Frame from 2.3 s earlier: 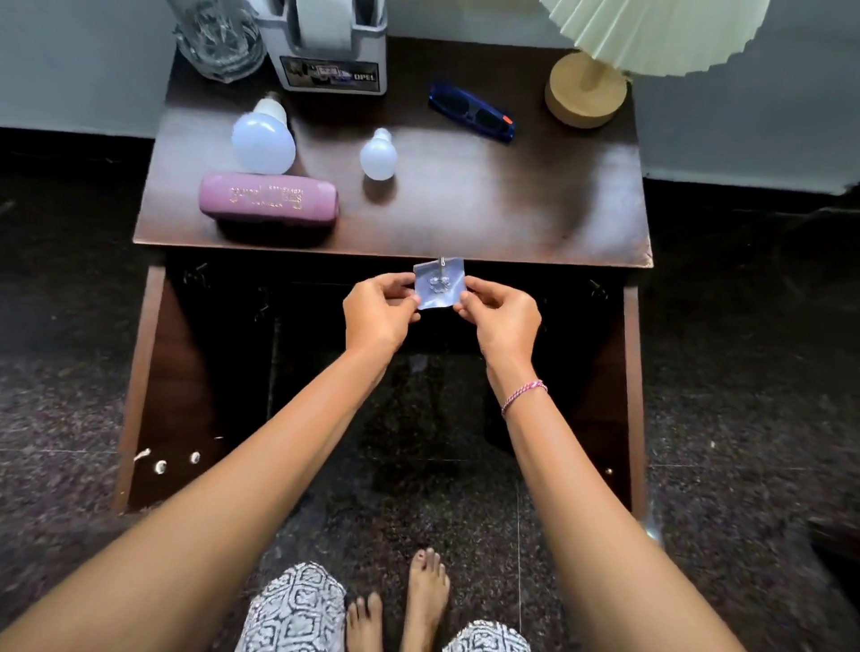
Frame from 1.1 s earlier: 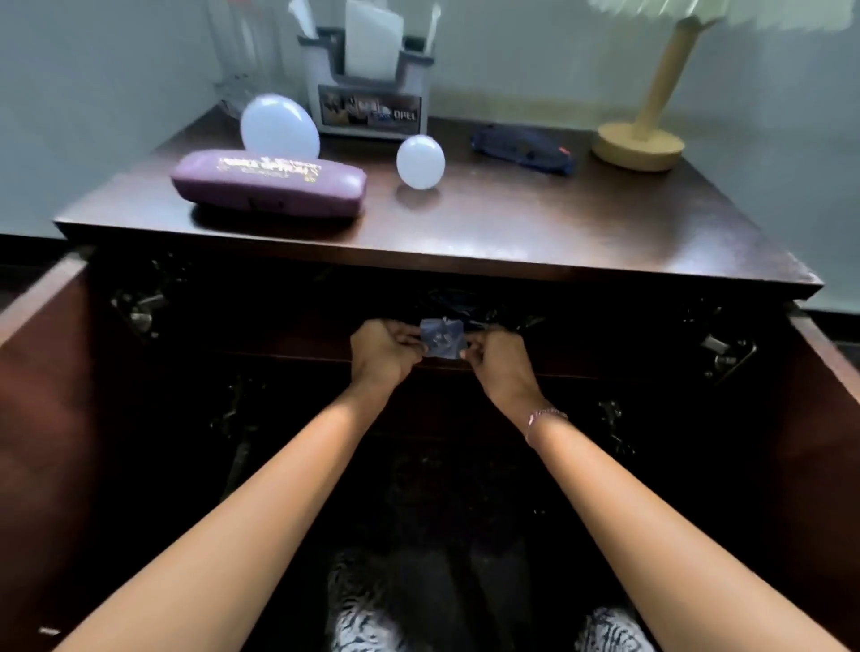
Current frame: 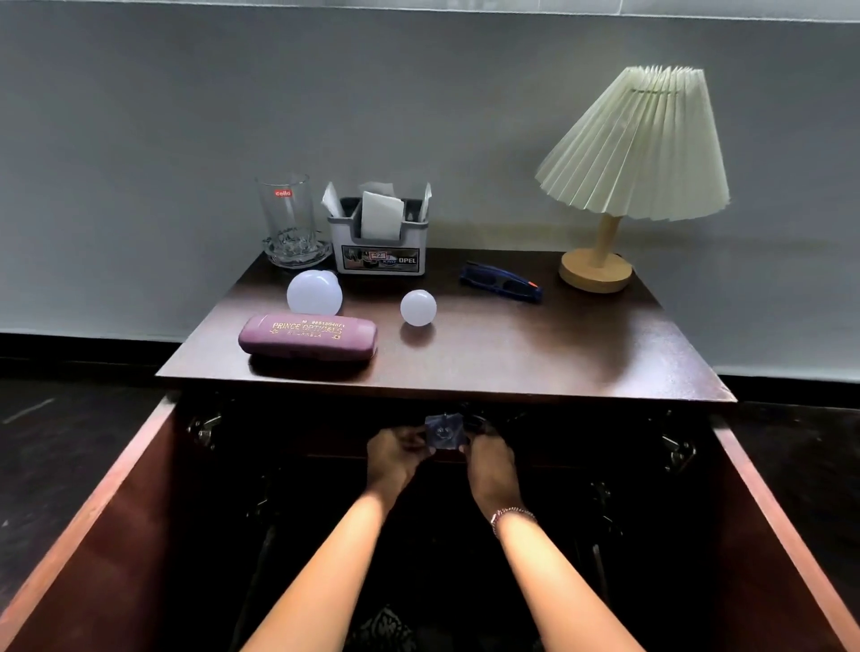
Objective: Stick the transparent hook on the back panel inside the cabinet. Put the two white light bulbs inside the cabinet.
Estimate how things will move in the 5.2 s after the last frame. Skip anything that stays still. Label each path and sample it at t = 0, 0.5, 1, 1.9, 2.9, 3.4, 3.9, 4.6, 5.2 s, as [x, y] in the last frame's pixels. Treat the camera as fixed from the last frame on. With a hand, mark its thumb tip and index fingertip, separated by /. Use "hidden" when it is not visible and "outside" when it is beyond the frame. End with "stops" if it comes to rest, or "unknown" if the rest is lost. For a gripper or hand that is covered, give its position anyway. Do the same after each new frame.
small white light bulb: [418, 308] [418, 308] [418, 308] [418, 308] [434, 310] [440, 287] [445, 336] [398, 436] [393, 439]
left hand: [427, 454]/[424, 439] [429, 445]/[415, 420] [423, 440]/[422, 428] [421, 316]/[401, 279] [423, 317]/[420, 293] [425, 292]/[420, 270] [431, 347]/[424, 322] [387, 446]/[382, 423] [382, 454]/[383, 431]
right hand: [476, 443]/[470, 442] [457, 447]/[471, 440] [483, 453]/[475, 437] [435, 334]/[459, 303] [450, 328]/[452, 305] [446, 295]/[455, 278] [448, 353]/[465, 333] [406, 448]/[419, 423] [403, 452]/[404, 432]

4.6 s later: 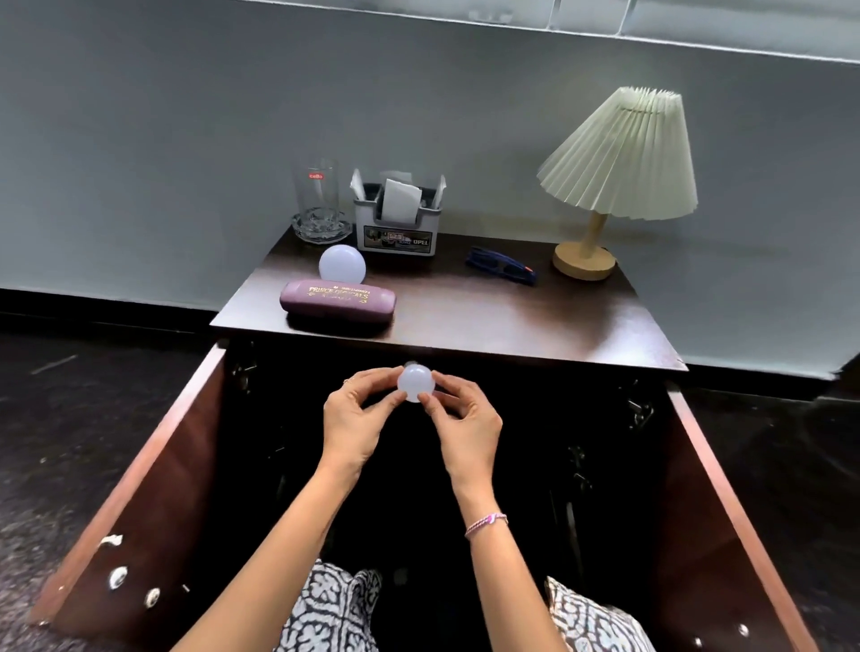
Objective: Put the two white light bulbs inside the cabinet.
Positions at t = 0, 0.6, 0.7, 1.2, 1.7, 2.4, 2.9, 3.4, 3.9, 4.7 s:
small white light bulb: [415, 382] [404, 394] [399, 392] [397, 380] [405, 375] stops
large white light bulb: [341, 265] [341, 265] [341, 265] [341, 265] [341, 265] [341, 265] [341, 265] [351, 255] [422, 240] [531, 361]
left hand: [404, 393]/[401, 373] [393, 408]/[393, 389] [388, 405]/[389, 386] [379, 390]/[379, 371] [374, 387]/[379, 376] [329, 255]/[339, 256] [303, 235]/[305, 256] [333, 231]/[336, 249] [408, 219]/[413, 222] [516, 342]/[512, 340]
right hand: [421, 393]/[432, 374] [410, 407]/[412, 390] [406, 405]/[407, 387] [407, 399]/[408, 374] [412, 393]/[406, 375] [384, 270]/[384, 254] [376, 231]/[361, 281] [388, 214]/[371, 250] [468, 225]/[443, 232] [543, 379]/[560, 349]

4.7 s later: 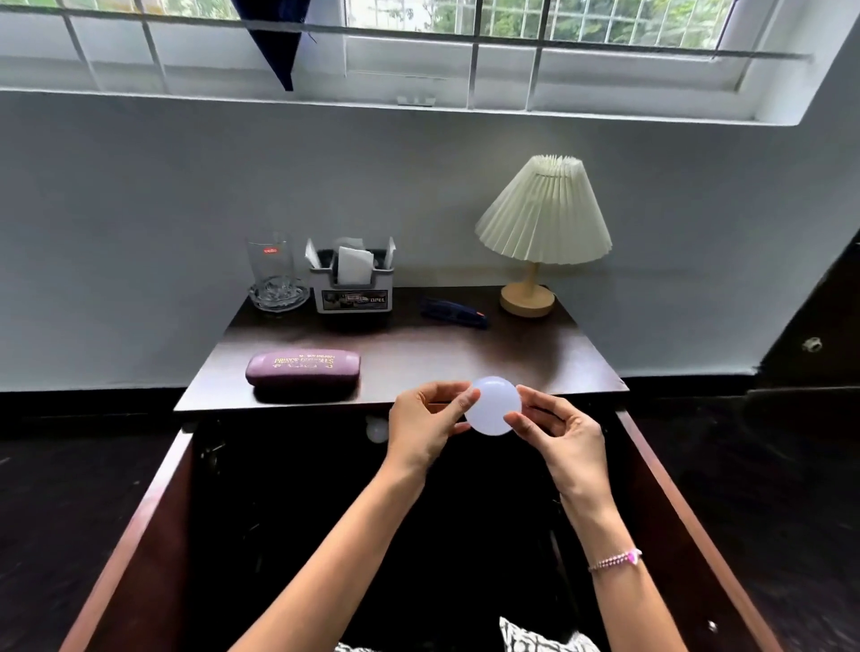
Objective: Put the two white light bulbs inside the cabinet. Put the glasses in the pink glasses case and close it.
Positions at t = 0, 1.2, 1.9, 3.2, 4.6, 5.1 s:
large white light bulb: [492, 405] [471, 445] [470, 426] hidden [466, 425] [466, 425]
pink glasses case: [304, 368] [304, 368] [304, 368] [304, 368] [346, 347] [394, 352]
left hand: [476, 390]/[473, 387] [457, 449]/[453, 438] [468, 439]/[464, 426] [403, 399]/[420, 394] [334, 337]/[329, 328] [373, 369]/[368, 339]
right hand: [504, 421]/[516, 390] [482, 460]/[486, 440] [474, 441]/[483, 423] [418, 414]/[426, 396] [346, 356]/[356, 334] [410, 366]/[412, 337]

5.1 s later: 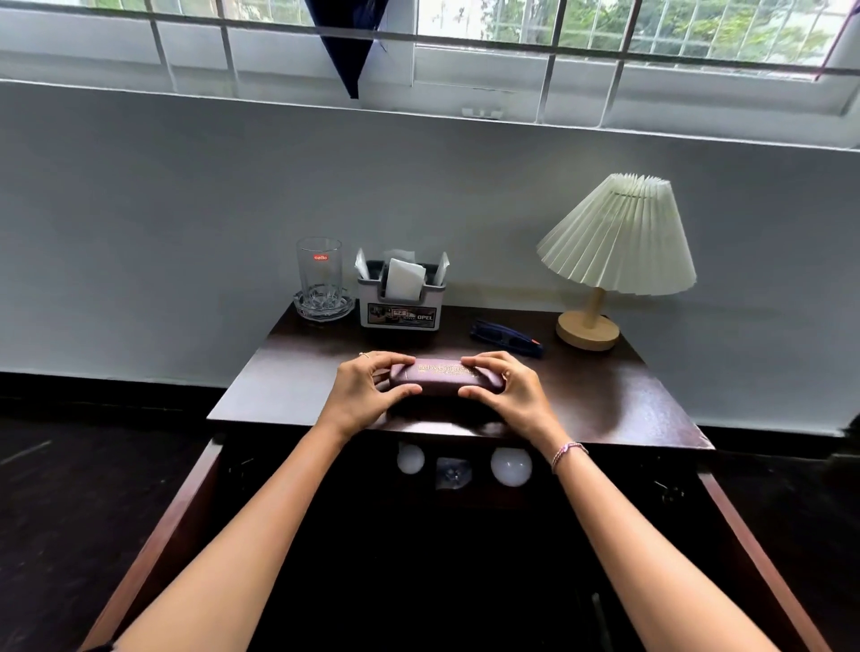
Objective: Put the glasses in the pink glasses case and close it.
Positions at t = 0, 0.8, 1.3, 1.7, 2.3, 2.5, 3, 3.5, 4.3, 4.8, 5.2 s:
blue folded glasses: [507, 339] [507, 339] [507, 339] [507, 339] [507, 339] [507, 339] [507, 339] [507, 339] [505, 337] [502, 332] [496, 301]
pink glasses case: [442, 376] [456, 372] [450, 373] [468, 363] [462, 368] [454, 375] stops
left hand: [418, 392]/[414, 359] [448, 384]/[444, 358] [445, 384]/[443, 358] [448, 373]/[443, 343] [427, 387]/[423, 350] [416, 397]/[415, 360] [412, 401]/[412, 351] [414, 404]/[402, 343] [418, 402]/[416, 359] [418, 402]/[414, 351] [412, 405]/[398, 342]
right hand: [458, 393]/[462, 361] [468, 384]/[472, 358] [473, 374]/[477, 364] [497, 368]/[496, 347] [516, 375]/[509, 354] [498, 380]/[506, 363] [505, 369]/[506, 359] [517, 363]/[516, 361] [534, 329]/[537, 325] [521, 333]/[533, 326] [525, 309]/[529, 302]

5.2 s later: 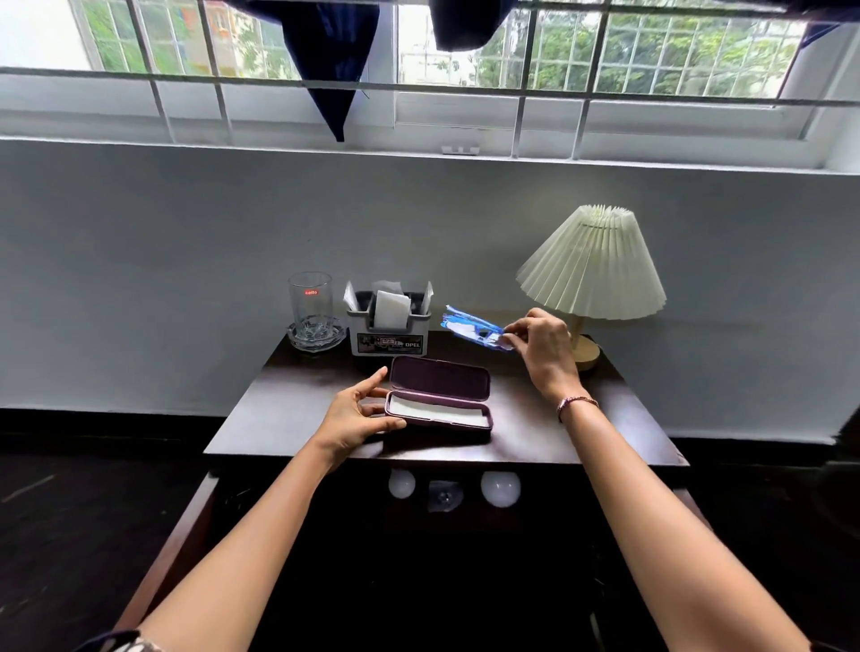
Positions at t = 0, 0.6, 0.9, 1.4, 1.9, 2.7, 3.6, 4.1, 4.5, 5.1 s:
blue folded glasses: [477, 329] [428, 403] [427, 408] [436, 410] [438, 410] hidden hidden hidden hidden hidden
left hand: [398, 433]/[385, 372] [396, 435]/[386, 382] [395, 436]/[385, 381] [397, 432]/[386, 378] [402, 427]/[388, 377] [411, 413]/[401, 386] [408, 423]/[409, 389] stops
right hand: [503, 337]/[507, 329] [462, 408]/[463, 398] [454, 415]/[458, 406] [489, 400]/[514, 369] [471, 441]/[496, 370] [477, 426]/[485, 383] [473, 430]/[475, 399] stops

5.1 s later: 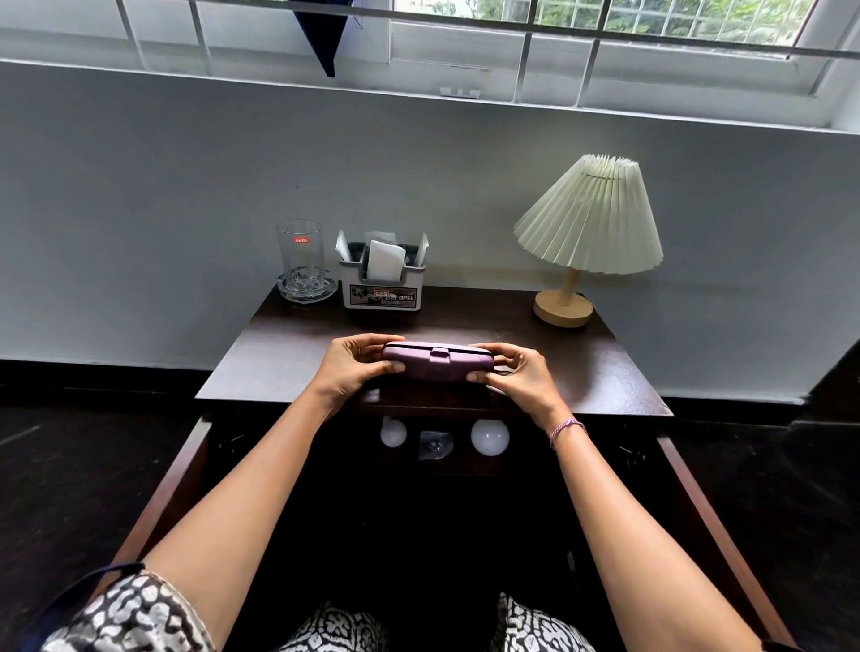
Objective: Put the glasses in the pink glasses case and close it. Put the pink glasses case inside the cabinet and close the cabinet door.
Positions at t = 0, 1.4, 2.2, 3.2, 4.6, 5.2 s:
pink glasses case: [438, 360] [438, 360] [437, 360] [422, 407] [413, 454] [414, 437]
left hand: [401, 374]/[403, 343] [401, 373]/[402, 343] [401, 375]/[401, 347] [366, 433]/[383, 389] [389, 501]/[383, 467] [379, 457]/[393, 417]
right hand: [469, 381]/[470, 349] [469, 379]/[471, 350] [466, 377]/[469, 350] [491, 434]/[463, 388] [434, 500]/[435, 446] [441, 466]/[430, 417]

